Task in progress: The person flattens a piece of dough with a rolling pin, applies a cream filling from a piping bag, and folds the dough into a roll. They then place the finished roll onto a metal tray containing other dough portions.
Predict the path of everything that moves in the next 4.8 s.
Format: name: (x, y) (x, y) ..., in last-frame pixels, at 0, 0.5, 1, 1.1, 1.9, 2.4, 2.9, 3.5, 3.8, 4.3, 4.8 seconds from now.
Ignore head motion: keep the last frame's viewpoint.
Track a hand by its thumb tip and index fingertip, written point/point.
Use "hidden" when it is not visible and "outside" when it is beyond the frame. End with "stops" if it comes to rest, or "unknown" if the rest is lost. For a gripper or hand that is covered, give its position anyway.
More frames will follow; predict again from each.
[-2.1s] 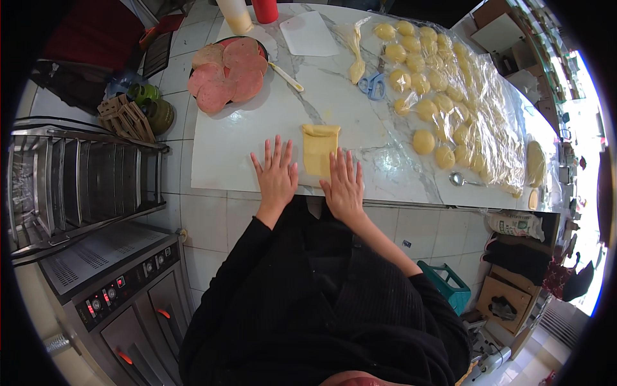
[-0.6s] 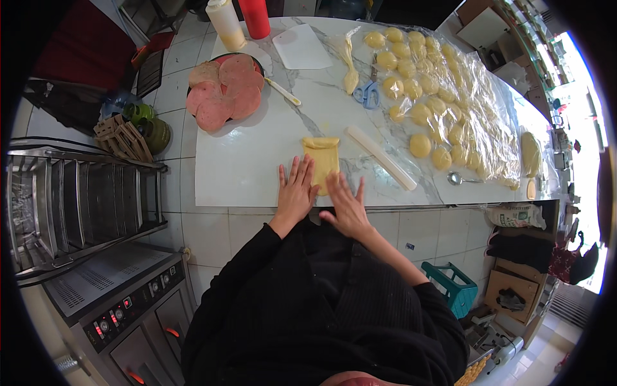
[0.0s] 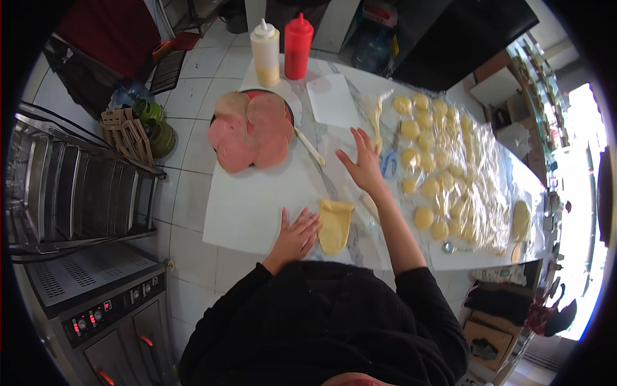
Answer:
white plastic dough scraper: (333, 100) (326, 110) (321, 103) (339, 110) (375, 209) (340, 261) (331, 254) (331, 252) (326, 240) (331, 275) (333, 253)
left hand: (312, 236)/(318, 220) (307, 228)/(313, 218) (298, 221)/(306, 212) (302, 219)/(310, 212) (286, 211)/(288, 199) (299, 211)/(302, 202) stops
right hand: (338, 152)/(352, 129) (319, 115)/(350, 91) (295, 114)/(329, 92) (307, 119)/(335, 96) (386, 201)/(405, 180) (347, 258)/(365, 233) (340, 250)/(356, 223) (339, 245)/(355, 220) (331, 247)/(344, 215) (339, 272)/(352, 247) (340, 249)/(354, 223)

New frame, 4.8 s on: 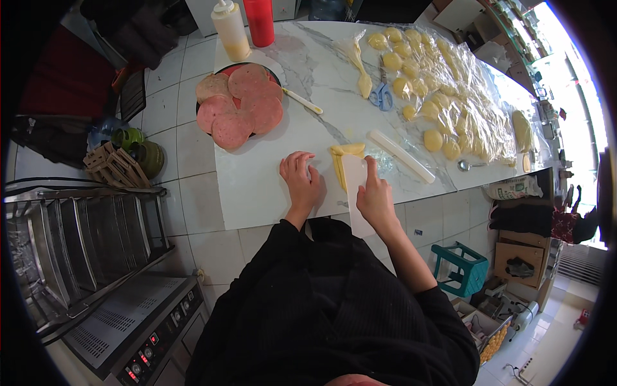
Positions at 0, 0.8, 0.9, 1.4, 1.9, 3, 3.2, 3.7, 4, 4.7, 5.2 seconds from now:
white plastic dough scraper: (359, 195) (367, 197) (365, 196) (362, 201) (370, 194) (371, 191) (365, 186) (379, 192) (374, 189) (381, 191) (377, 196)
right hand: (364, 189)/(369, 159) (371, 192)/(375, 163) (368, 191)/(372, 162) (367, 204)/(370, 169) (372, 190)/(377, 160) (373, 186)/(376, 156) (369, 187)/(372, 156) (381, 188)/(385, 159) (374, 182)/(378, 151) (383, 184)/(386, 155) (382, 201)/(383, 172)

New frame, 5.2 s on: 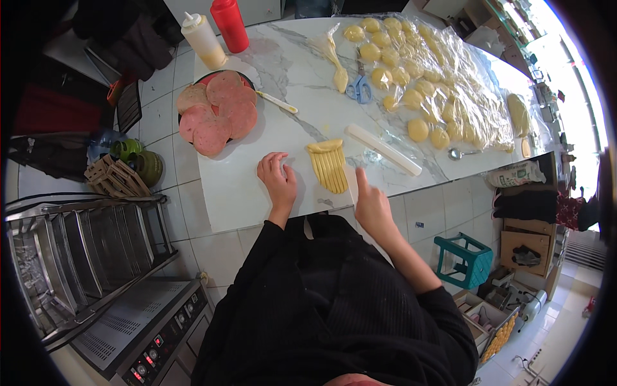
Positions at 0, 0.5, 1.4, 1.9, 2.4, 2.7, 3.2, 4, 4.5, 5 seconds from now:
white plastic dough scraper: (354, 192) (411, 107) (399, 109) stops
dough piece with rolled edge: (329, 165) (329, 165) (332, 171) (336, 181) (335, 180) (342, 189) (338, 186) (338, 184) (343, 182) (349, 187)
left hand: (286, 167)/(286, 156) (287, 163)/(287, 151) (325, 159)/(323, 146) (325, 180)/(325, 167) (330, 190)/(330, 174) (327, 208)/(329, 191) (323, 186)/(321, 170) (330, 191)/(323, 181) (332, 184)/(324, 172) (338, 187)/(342, 185)
right hand: (364, 197)/(362, 167) (424, 108)/(443, 108) (335, 154)/(329, 147) (347, 176)/(339, 166) (349, 182)/(344, 173) (358, 194)/(352, 187) (356, 190)/(347, 175) (350, 193)/(327, 175) (354, 188)/(338, 174) (356, 200)/(342, 175)

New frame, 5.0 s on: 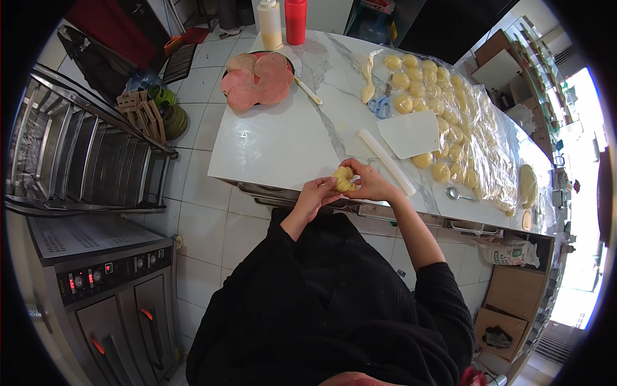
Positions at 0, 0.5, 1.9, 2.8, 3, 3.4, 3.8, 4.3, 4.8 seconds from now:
dough piece with rolled edge: (343, 179) (337, 178) (370, 219) (264, 205) (258, 195) (259, 194) (257, 192) hidden hidden
metal tray holding a foil pan of dough balls: (289, 198) (289, 198) (294, 201) (286, 243) (286, 242) (287, 243) (288, 239) (289, 225) (289, 203)
left hand: (333, 178)/(338, 181) (317, 174)/(330, 180) (301, 207)/(300, 205) (292, 289)/(291, 285) (292, 289)/(291, 285) (294, 290)/(291, 286) (294, 290)/(292, 285) (295, 260)/(293, 257) (302, 215)/(299, 217)
right hand: (345, 193)/(341, 167) (337, 189)/(331, 167) (375, 232)/(359, 215) (265, 210)/(257, 198) (260, 201)/(253, 188) (265, 203)/(254, 181) (270, 191)/(251, 183) (303, 239)/(293, 224) (395, 184)/(408, 171)

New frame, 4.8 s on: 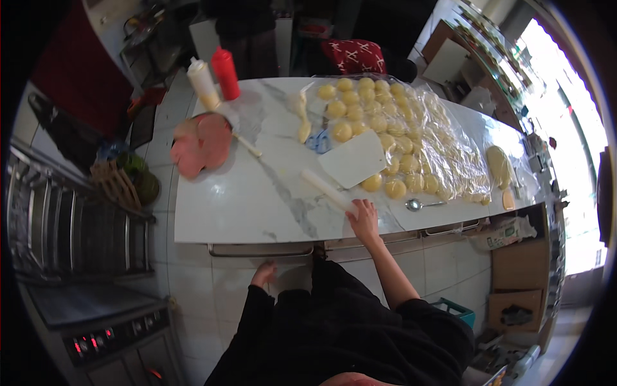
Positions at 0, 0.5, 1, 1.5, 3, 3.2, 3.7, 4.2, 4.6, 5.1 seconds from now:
white rolling pin: (331, 192) (339, 198) (277, 130) (285, 124) (179, 169) (166, 187) (230, 190) (284, 211) (284, 190) (284, 179)
smooth yellow dough portion: hidden hidden hidden hidden (257, 210) (253, 211) (271, 209) (279, 196) stops
clear plastic sheet: (405, 138) (405, 138) (392, 155) (381, 162) (406, 138) stops
left hand: (275, 259)/(274, 262) (315, 202)/(314, 196) (297, 142)/(292, 155) (303, 136)/(298, 146) (198, 182)/(198, 189) (180, 203)/(179, 207) (220, 213)/(214, 201) (260, 218)/(266, 203) unknown
right hand: (351, 213)/(362, 197) (381, 181)/(376, 164) (440, 109)/(443, 108) (426, 98)/(431, 100) (264, 223)/(250, 201) (261, 227)/(248, 203) (281, 218)/(268, 201) (302, 217)/(301, 196) (299, 176)/(311, 155) (297, 169)/(304, 176)

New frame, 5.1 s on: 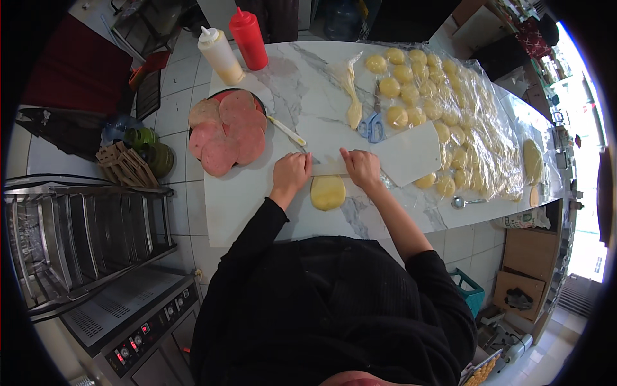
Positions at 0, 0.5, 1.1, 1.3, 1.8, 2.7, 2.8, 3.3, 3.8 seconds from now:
white rolling pin: (328, 169) (326, 187) (334, 235) (329, 242) (245, 198) (321, 194) (330, 198) (323, 164) (325, 178)
smooth yellow dough portion: (328, 191) (328, 191) (328, 191) (329, 200) (330, 213) (325, 196) stops
left hand: (310, 161)/(304, 167) (308, 162)/(304, 149) (307, 239)/(317, 227) (296, 241)/(306, 234) (234, 222)/(225, 210) (285, 207)/(287, 191) (302, 209)/(306, 190) (301, 143)/(292, 124) (307, 164)/(301, 167)
right hand: (343, 158)/(351, 165) (340, 158)/(348, 143) (354, 206)/(355, 185) (330, 185)/(328, 164) (328, 201)/(328, 194) (343, 215)/(346, 186) (346, 209)/(349, 183) (341, 140)/(353, 122) (344, 160)/(351, 168)

